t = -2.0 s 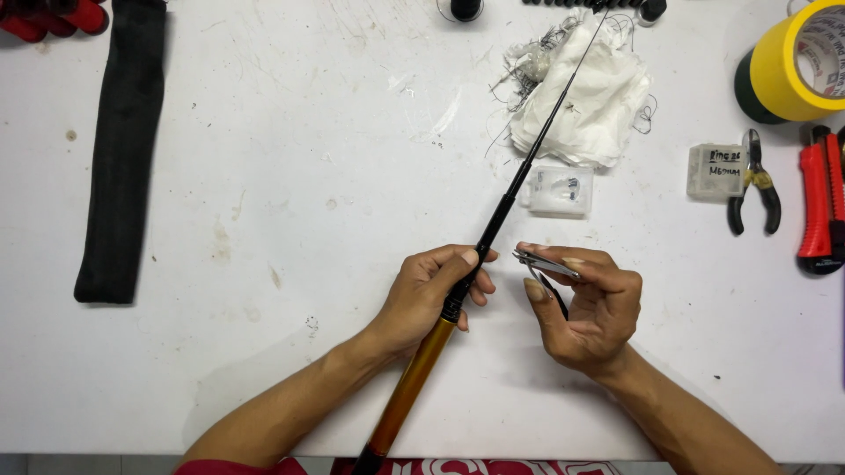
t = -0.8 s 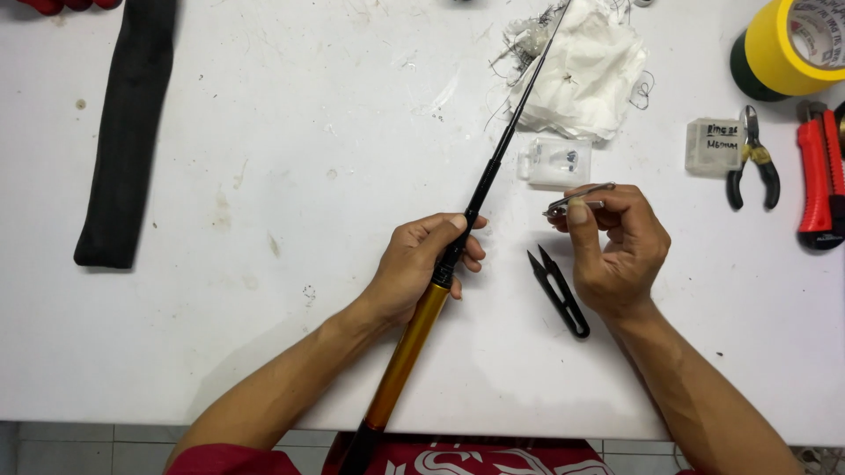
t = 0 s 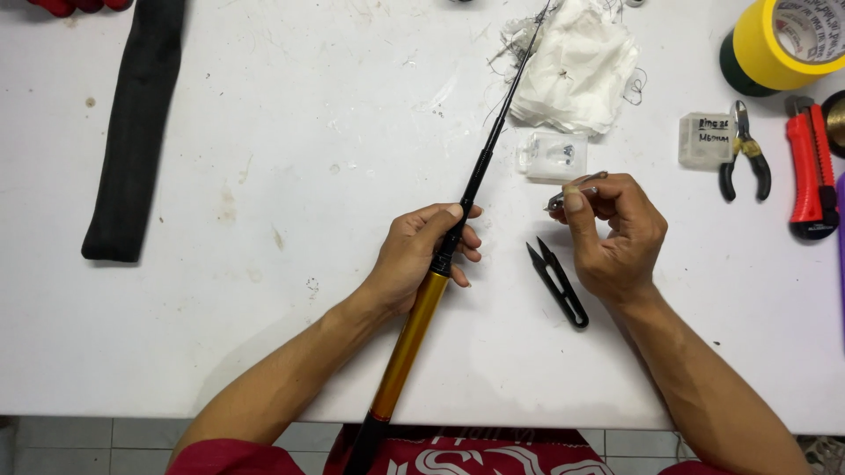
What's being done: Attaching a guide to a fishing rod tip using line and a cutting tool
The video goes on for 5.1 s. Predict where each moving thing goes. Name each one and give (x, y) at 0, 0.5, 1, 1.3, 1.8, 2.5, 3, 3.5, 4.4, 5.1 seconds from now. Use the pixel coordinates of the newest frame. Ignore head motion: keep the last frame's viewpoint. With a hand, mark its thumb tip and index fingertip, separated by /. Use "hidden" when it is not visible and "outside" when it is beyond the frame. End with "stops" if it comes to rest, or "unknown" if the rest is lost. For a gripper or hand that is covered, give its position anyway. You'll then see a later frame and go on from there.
black and gold telescopic fishing rod: (456, 231) (454, 232) (456, 230) (455, 231) (459, 234) (463, 245) (498, 290) (495, 348) (515, 330) (517, 325)
silver nail clipper: (573, 193) (599, 197) (592, 195) (591, 191) (583, 193) (588, 213) (592, 227) (764, 186) (661, 259) (602, 289)
left hand: (460, 209)/(481, 212) (458, 210)/(481, 214) (458, 208)/(481, 208) (459, 209)/(480, 205) (461, 216)/(476, 206) (466, 228)/(480, 215) (501, 279)/(522, 268) (473, 368)/(499, 349) (493, 351)/(515, 332) (493, 346)/(514, 330)
right hand: (570, 190)/(574, 197) (612, 183)/(601, 204) (596, 185)/(589, 205) (589, 188)/(585, 209) (574, 191)/(587, 191) (519, 176)/(499, 174) (586, 182)/(570, 199) (767, 135)/(750, 142) (655, 207)/(621, 203) (582, 250)/(547, 271)

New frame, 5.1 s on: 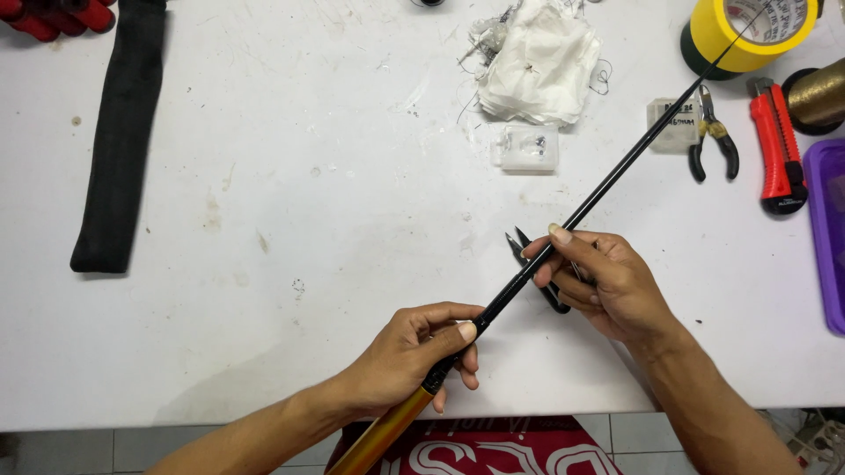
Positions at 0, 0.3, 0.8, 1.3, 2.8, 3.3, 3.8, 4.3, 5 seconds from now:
black and gold telescopic fishing rod: (496, 309) (496, 309) (495, 309) (492, 298) (465, 285) (468, 292) (456, 300) (422, 304) (360, 216)
silver nail clipper: (577, 269) (575, 265) (580, 264) hidden (581, 154) (592, 158) (569, 195) (504, 225) (472, 133)
left hand: (473, 329)/(495, 315) (472, 332)/(494, 316) (472, 329)/(493, 316) (472, 319)/(492, 304) (446, 310)/(467, 287) (452, 316)/(473, 268) (449, 306)/(470, 260) (420, 294)/(437, 246) (355, 199)/(366, 159)
right hand: (555, 233)/(524, 256) (563, 223)/(523, 245) (563, 219)/(526, 245) (543, 228)/(519, 247) (569, 103)/(545, 122) (572, 107)/(564, 125) (522, 175)/(522, 193) (458, 209)/(449, 224) (461, 133)/(472, 97)

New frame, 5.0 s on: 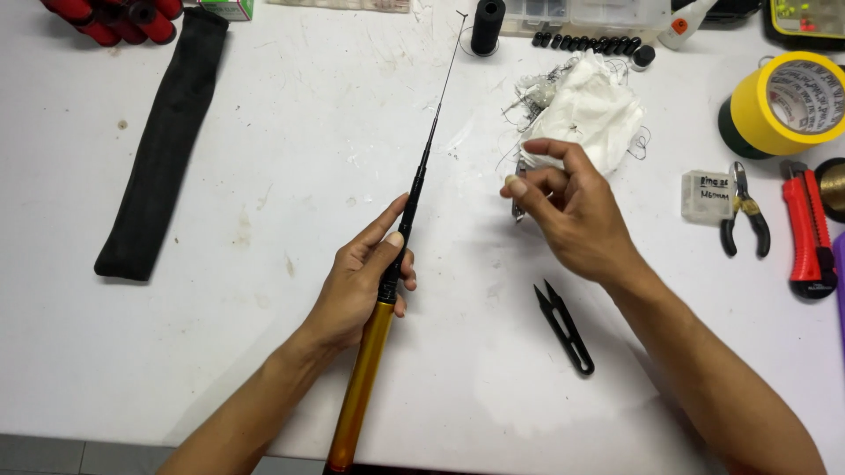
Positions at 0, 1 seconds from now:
silver nail clipper: (519, 187) (472, 129)
right hand: (510, 187)/(521, 152) (470, 137)/(480, 118)

